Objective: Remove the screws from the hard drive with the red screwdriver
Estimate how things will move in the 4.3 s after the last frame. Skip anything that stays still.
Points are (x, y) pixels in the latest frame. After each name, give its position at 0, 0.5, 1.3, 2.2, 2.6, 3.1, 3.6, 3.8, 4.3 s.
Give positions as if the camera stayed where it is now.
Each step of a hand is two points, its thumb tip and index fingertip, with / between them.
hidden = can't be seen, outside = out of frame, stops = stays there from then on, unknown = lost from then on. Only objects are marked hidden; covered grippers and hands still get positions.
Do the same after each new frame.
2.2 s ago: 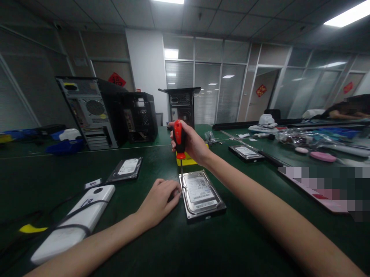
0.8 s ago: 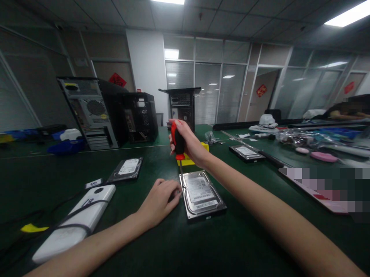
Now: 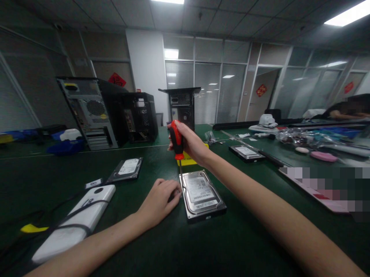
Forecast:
right hand: (176, 122)/(170, 128) (176, 121)/(169, 126) (169, 130)/(172, 129) (169, 129)/(174, 133) (175, 120)/(166, 134) (170, 127)/(171, 134) (169, 129)/(172, 131) (168, 130)/(173, 136) (176, 119)/(166, 134)

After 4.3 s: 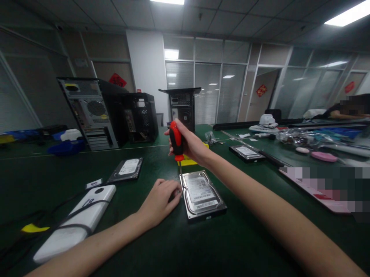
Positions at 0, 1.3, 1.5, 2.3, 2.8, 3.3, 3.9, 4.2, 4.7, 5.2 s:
right hand: (176, 120)/(166, 134) (169, 130)/(173, 134) (168, 130)/(170, 134) (175, 125)/(175, 128) (170, 131)/(176, 129) (171, 127)/(172, 132) (171, 129)/(172, 132) (175, 123)/(171, 133) (169, 129)/(173, 131) (175, 122)/(169, 134)

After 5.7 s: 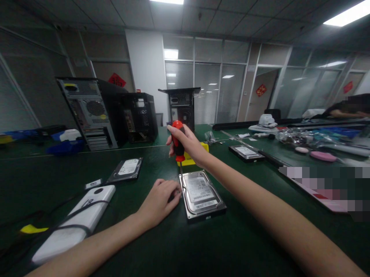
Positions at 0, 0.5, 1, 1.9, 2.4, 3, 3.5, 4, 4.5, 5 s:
right hand: (171, 128)/(173, 132) (170, 128)/(171, 134) (177, 122)/(172, 132) (177, 122)/(170, 126) (170, 127)/(171, 126) (168, 131)/(174, 127) (169, 128)/(171, 131) (169, 129)/(174, 128) (169, 129)/(174, 130) (176, 123)/(170, 125)

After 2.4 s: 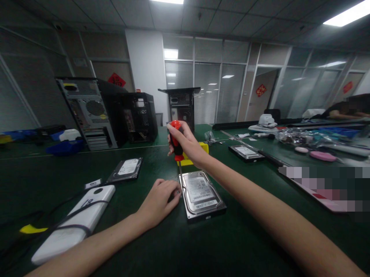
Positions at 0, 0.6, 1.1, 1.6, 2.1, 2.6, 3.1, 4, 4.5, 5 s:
right hand: (170, 127)/(171, 126) (168, 131)/(174, 127) (169, 127)/(171, 130) (169, 129)/(174, 128) (169, 129)/(174, 130) (176, 123)/(170, 125) (178, 124)/(170, 122) (176, 121)/(171, 124) (176, 122)/(170, 127) (174, 126)/(176, 127)

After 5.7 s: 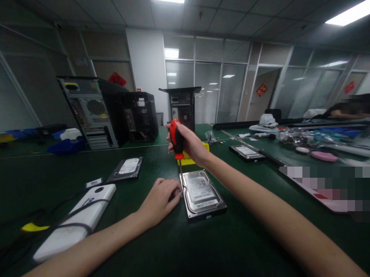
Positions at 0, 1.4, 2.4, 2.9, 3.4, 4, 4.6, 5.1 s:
right hand: (178, 123)/(169, 128) (179, 120)/(174, 141) (183, 118)/(167, 135) (178, 120)/(177, 139) (184, 118)/(168, 132) (185, 116)/(172, 132) (183, 119)/(168, 135) (185, 117)/(170, 129)

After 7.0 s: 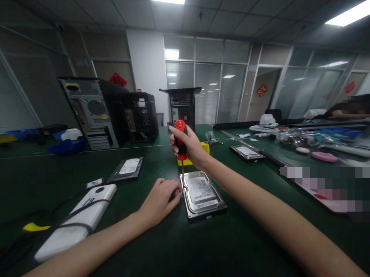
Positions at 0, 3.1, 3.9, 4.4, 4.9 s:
right hand: (173, 130)/(176, 132) (175, 136)/(183, 125) (182, 120)/(180, 127) stops

